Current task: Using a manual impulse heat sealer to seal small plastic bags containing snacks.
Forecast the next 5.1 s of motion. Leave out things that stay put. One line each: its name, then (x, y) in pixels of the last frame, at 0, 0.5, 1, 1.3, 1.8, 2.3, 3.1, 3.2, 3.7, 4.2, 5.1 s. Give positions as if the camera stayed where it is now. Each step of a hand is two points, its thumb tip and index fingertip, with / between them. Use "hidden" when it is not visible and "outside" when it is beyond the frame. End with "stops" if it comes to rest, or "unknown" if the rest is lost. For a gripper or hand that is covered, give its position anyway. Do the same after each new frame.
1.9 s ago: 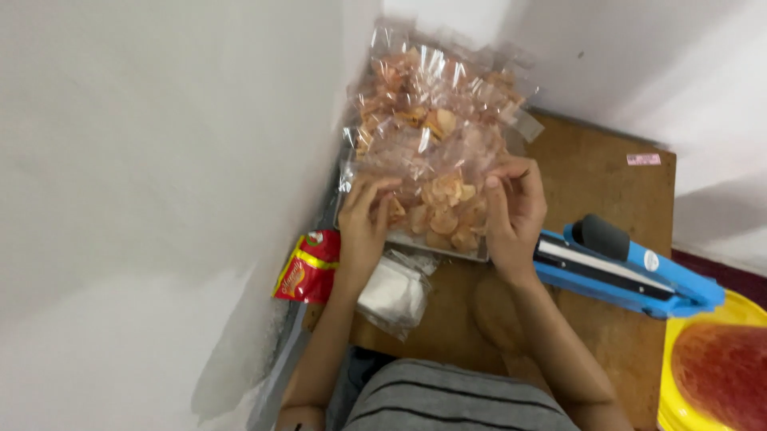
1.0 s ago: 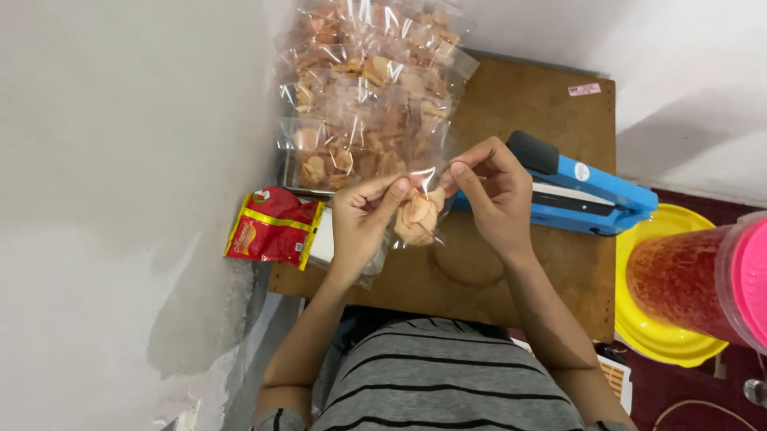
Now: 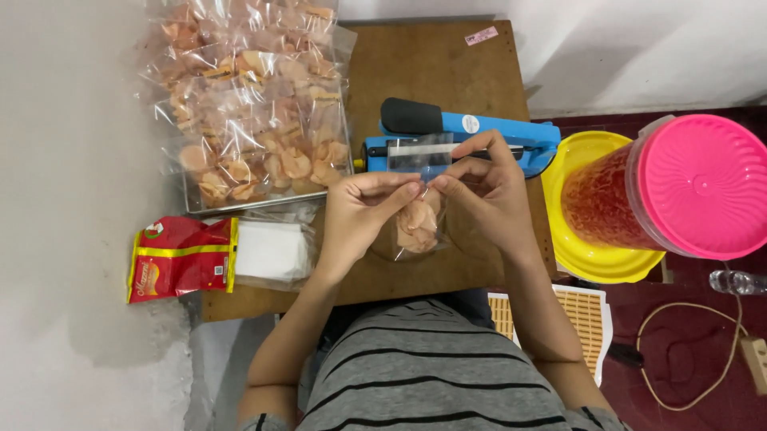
small clear bag of orange crackers: (417, 213) (438, 199) (444, 185) (438, 183) (431, 183) (432, 185) (404, 203) (422, 197) (453, 183) (450, 179) (448, 174)
left hand: (421, 187)/(419, 174) (439, 170)/(443, 160) (431, 156)/(450, 154) (442, 177)/(441, 147) (440, 184)/(431, 141) (442, 183)/(433, 140) (404, 196)/(382, 157) (418, 193)/(402, 159) (392, 149)/(400, 131) (394, 137)/(407, 113) (381, 144)/(393, 124)
right hand: (435, 179)/(452, 157) (451, 175)/(454, 164) (465, 159)/(463, 152) (458, 157)/(455, 150) (444, 171)/(445, 157) (436, 194)/(436, 164) (402, 216)/(398, 172) (419, 212)/(420, 167) (451, 196)/(457, 155) (452, 192)/(451, 167) (451, 186)/(451, 167)

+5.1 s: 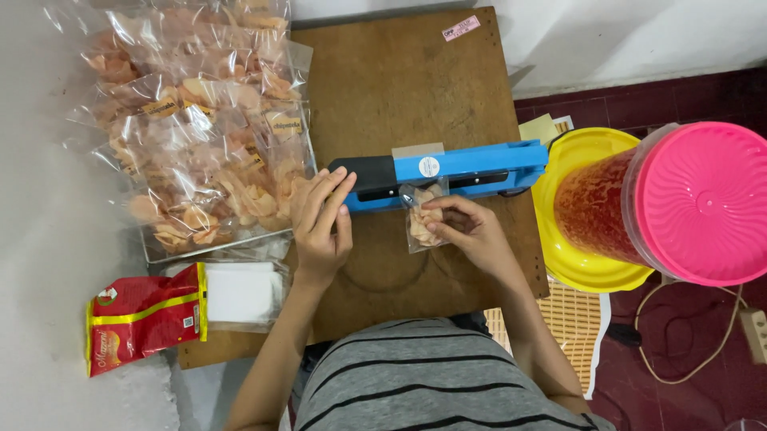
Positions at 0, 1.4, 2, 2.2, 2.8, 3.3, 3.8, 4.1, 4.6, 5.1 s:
small clear bag of orange crackers: (424, 213) (424, 207) (423, 207) (423, 208) (424, 210) (423, 212) (378, 239) (354, 245) (363, 278) (361, 283)
left hand: (342, 201)/(353, 178) (336, 199)/(349, 177) (335, 199)/(349, 178) (337, 199)/(350, 179) (337, 201)/(350, 177) (325, 229)/(333, 196) (365, 252)/(347, 222) (347, 252)/(326, 215) (362, 288)/(347, 255) (363, 294)/(353, 264)
right hand: (428, 226)/(427, 204) (424, 222)/(424, 200) (425, 221)/(425, 200) (425, 221)/(423, 201) (425, 224)/(425, 203) (421, 229)/(423, 205) (381, 261)/(375, 253) (368, 271)/(366, 267) (391, 246)/(381, 233) (394, 245)/(389, 249)

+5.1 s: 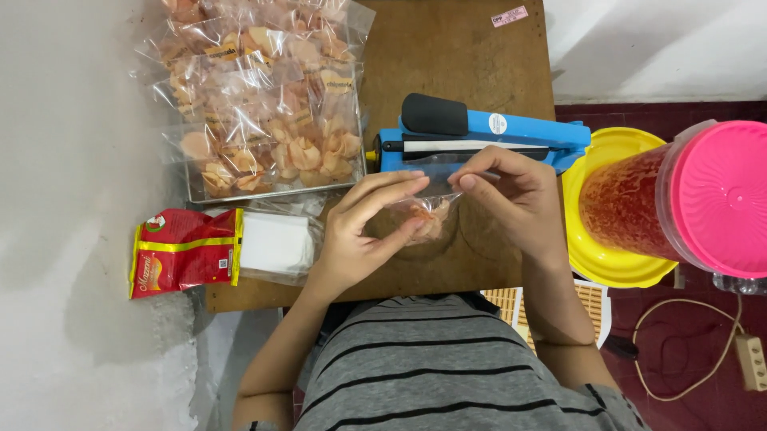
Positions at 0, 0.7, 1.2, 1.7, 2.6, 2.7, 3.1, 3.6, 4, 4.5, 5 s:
small clear bag of orange crackers: (425, 208) (424, 208) (411, 208) (403, 216) (267, 167) (256, 164) (250, 169) hidden hidden hidden hidden
left hand: (427, 218)/(427, 181) (424, 220)/(417, 175) (413, 216)/(403, 167) (406, 226)/(398, 178) (246, 184)/(182, 147) (245, 189)/(193, 151) (250, 184)/(207, 151) (265, 165)/(236, 133) (282, 159)/(267, 146) (276, 154)/(249, 120) (270, 155)/(238, 112)
right hand: (459, 176)/(453, 181) (448, 191)/(448, 179) (438, 198)/(438, 179) (414, 205)/(415, 194) (281, 180)/(278, 156) (267, 176)/(270, 156) (256, 184)/(267, 167) (280, 136)/(273, 74) (273, 121)/(274, 70) (266, 111)/(281, 71) (273, 111)/(281, 100)

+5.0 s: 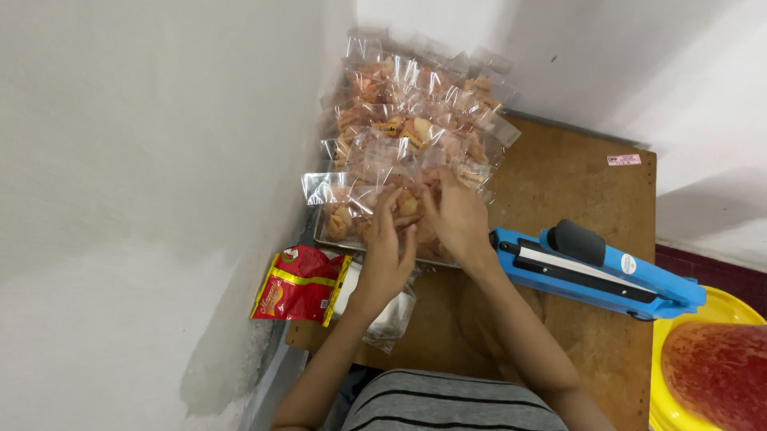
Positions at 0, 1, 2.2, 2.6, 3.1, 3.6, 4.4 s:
small clear bag of pale orange crackers: (409, 199) (440, 269) (605, 354) (620, 362) (593, 349) (566, 333) (562, 321)
left hand: (415, 230)/(404, 190) (448, 274)/(443, 264) (614, 333)/(623, 328) (621, 345)/(639, 330) (582, 331)/(600, 302) (574, 330)/(570, 279) (573, 320)/(569, 268)
right hand: (422, 192)/(429, 185) (463, 284)/(477, 250) (620, 327)/(623, 325) (626, 327)/(657, 320) (593, 316)/(602, 310) (573, 302)/(580, 298) (554, 341)/(563, 306)

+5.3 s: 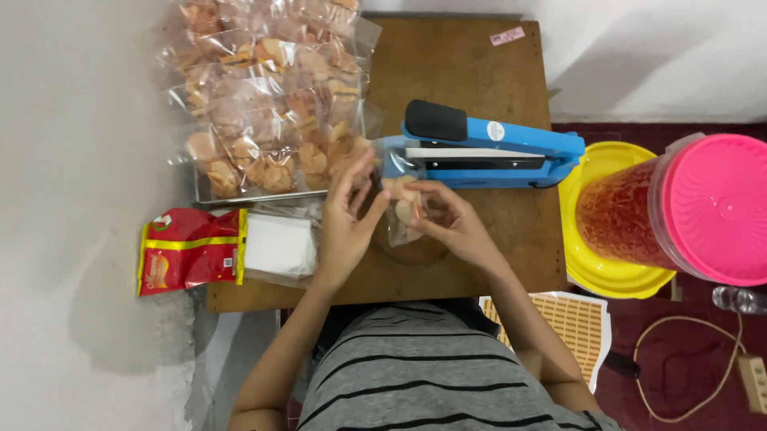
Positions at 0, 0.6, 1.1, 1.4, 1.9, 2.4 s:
small clear bag of pale orange crackers: (401, 199) (473, 186) (471, 173) stops
left hand: (391, 192)/(370, 151) (428, 127)/(444, 104) (423, 120)/(437, 104) (415, 124)/(428, 108) (408, 125)/(420, 114) (401, 126)/(415, 116)
right hand: (409, 222)/(408, 180) (475, 204)/(477, 175) (473, 192)/(474, 171) (470, 190)/(472, 169) (468, 194)/(469, 173) (469, 195)/(468, 179)

